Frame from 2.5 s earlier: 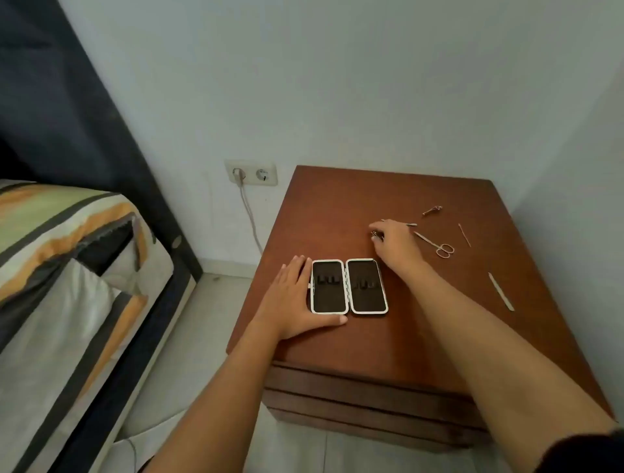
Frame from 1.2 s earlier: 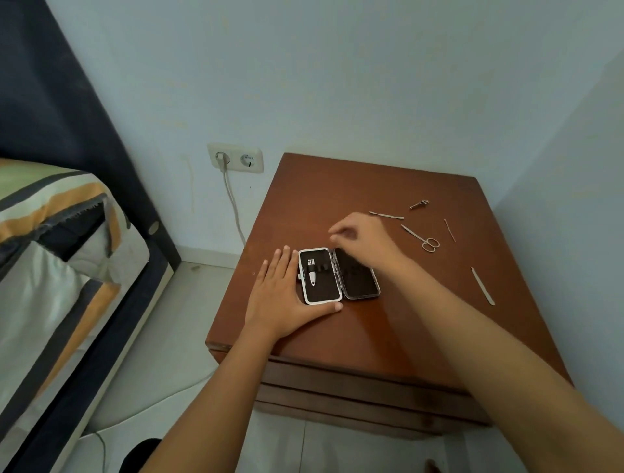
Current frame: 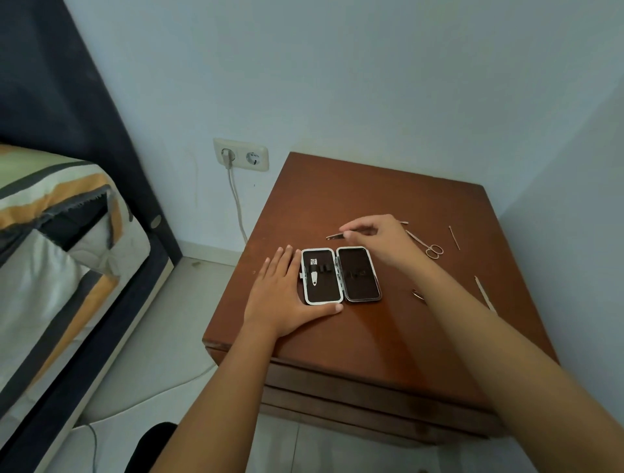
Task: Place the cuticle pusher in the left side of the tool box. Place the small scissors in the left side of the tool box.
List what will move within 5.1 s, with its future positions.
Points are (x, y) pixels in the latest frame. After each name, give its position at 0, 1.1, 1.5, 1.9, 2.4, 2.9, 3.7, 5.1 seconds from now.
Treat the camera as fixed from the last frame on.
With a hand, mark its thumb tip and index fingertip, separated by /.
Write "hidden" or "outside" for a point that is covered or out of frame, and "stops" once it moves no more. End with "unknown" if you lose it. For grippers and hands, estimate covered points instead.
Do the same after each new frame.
checkered manicure case: (340, 275) (340, 275) (340, 275) (340, 275) (340, 275) (340, 275) (340, 275) (338, 294)
small slanted cuticle clipper: (337, 236) (326, 253) (323, 255) (328, 266) (328, 272) (329, 272) stops
small silver scissors: (426, 246) (426, 246) (426, 246) (426, 246) (426, 246) (426, 246) (424, 245) (336, 302)
left hand: (343, 306)/(301, 242) (341, 304)/(300, 241) (341, 304)/(300, 241) (341, 305)/(301, 242) (341, 304)/(300, 244) (340, 304)/(301, 245) (340, 305)/(300, 244) (321, 312)/(304, 266)
right hand: (344, 235)/(339, 231) (331, 244)/(326, 246) (323, 244)/(317, 247) (327, 257)/(316, 253) (328, 272)/(321, 255) (330, 277)/(324, 258) (434, 249)/(438, 247) (352, 305)/(353, 304)

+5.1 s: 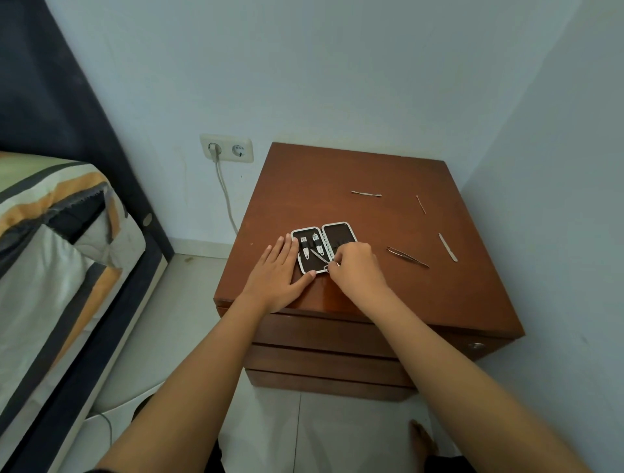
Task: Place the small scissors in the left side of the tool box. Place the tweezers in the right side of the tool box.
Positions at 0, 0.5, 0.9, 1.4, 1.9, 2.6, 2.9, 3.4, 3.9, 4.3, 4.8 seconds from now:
metal tweezers: (408, 257) (408, 257) (408, 257) (408, 257) (408, 257) (399, 254) (389, 248) (342, 216) (338, 233) (341, 245) (343, 245)
right hand: (338, 260)/(338, 261) (329, 264)/(336, 271) (326, 265)/(332, 273) (322, 268)/(328, 272) (318, 258)/(322, 260) (390, 252)/(387, 240) (394, 250)/(390, 250) (341, 209)/(341, 193) (337, 237)/(334, 223) (343, 250)/(338, 233) (357, 210)/(368, 191)

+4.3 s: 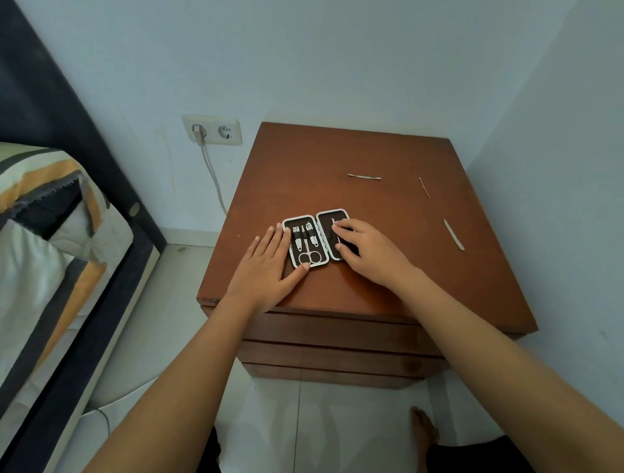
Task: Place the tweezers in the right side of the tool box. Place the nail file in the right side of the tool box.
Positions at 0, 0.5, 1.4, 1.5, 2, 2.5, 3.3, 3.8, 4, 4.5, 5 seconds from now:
slim metal cuticle pusher: (365, 177) (360, 175) (385, 237) (386, 238) (338, 245) (334, 245) (331, 238) stops
flat metal nail file: (454, 235) (454, 235) (454, 235) (454, 235) (454, 235) (454, 235) (454, 235) (445, 235) (447, 234) (446, 234) (438, 233)
right hand: (339, 241)/(333, 221) (355, 195)/(367, 174) (393, 241)/(395, 241) (392, 240)/(394, 242) (345, 250)/(342, 249) (340, 248)/(339, 251) (380, 241)/(376, 235) (451, 240)/(455, 247) (450, 239)/(454, 246) (452, 241)/(454, 246) (447, 239)/(447, 240)

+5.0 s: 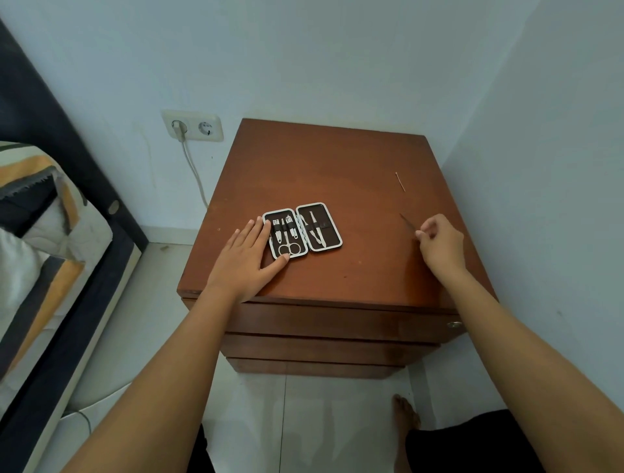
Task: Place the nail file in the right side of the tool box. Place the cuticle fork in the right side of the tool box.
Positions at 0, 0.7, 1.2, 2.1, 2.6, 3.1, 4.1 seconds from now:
flat metal nail file: (411, 224) (334, 236) (328, 230) stops
thin metal pick: (401, 181) (401, 181) (401, 181) (398, 179) (396, 186) (397, 182) (377, 228)
right hand: (420, 230)/(420, 231) (343, 242)/(340, 246) (333, 247)/(335, 235) (384, 195)/(398, 183) (378, 230)/(388, 209) (367, 208)/(390, 188) (385, 231)/(384, 237)

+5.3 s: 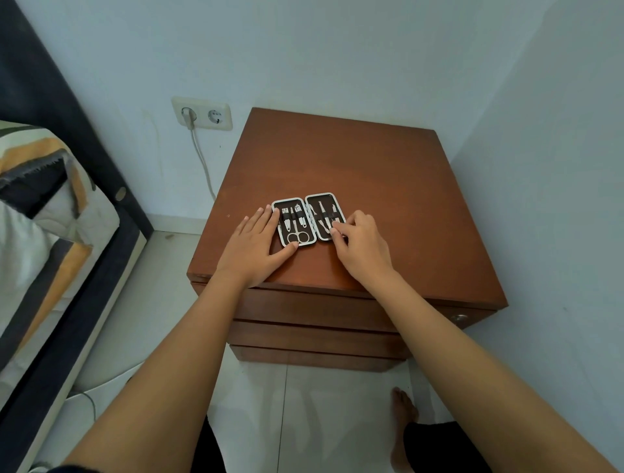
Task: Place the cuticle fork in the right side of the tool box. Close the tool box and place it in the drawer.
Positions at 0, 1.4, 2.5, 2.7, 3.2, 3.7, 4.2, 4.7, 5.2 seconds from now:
checkered manicure case: (310, 219) (329, 233) (333, 235) (333, 235) (333, 235) (333, 235) (333, 235) (324, 234) (331, 349)
wooden drawer: (335, 309) (335, 309) (337, 311) (336, 312) (339, 369) (338, 446) stops
left hand: (295, 240)/(276, 204) (325, 244)/(302, 223) (201, 285)/(186, 268) (203, 286)/(193, 270) (180, 359)/(171, 337) (143, 458)/(133, 421) (259, 294)/(239, 259) (284, 259)/(267, 227) (279, 266)/(264, 236)
right hand: (334, 226)/(334, 225) (354, 244)/(348, 239) (487, 318)/(498, 306) (482, 316)/(494, 305) (517, 388)/(527, 371) outside/(553, 452) (420, 315)/(432, 280) (314, 247)/(318, 211) (318, 372)/(318, 322)

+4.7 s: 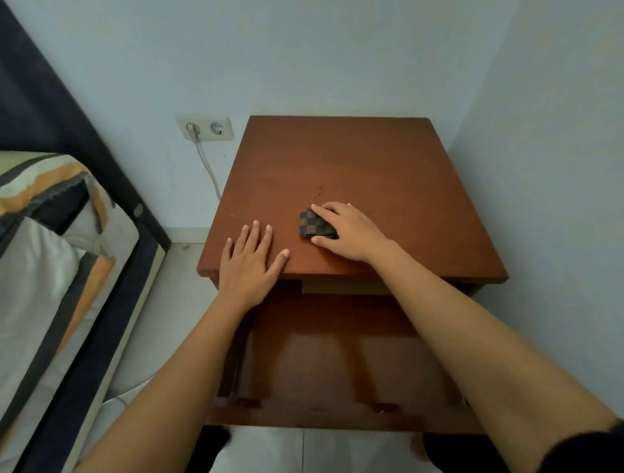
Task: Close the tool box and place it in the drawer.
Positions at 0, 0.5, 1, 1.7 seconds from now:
checkered manicure case: (322, 224) (335, 331) (348, 344) (360, 372)
wooden drawer: (341, 415) (341, 415) (341, 415) (351, 403)
left hand: (285, 249)/(267, 222) (280, 256)/(265, 230) (275, 289)/(258, 262) (302, 417)/(306, 397)
right hand: (312, 236)/(314, 203) (323, 352)/(321, 306) (343, 352)/(345, 316) (370, 416)/(358, 400)

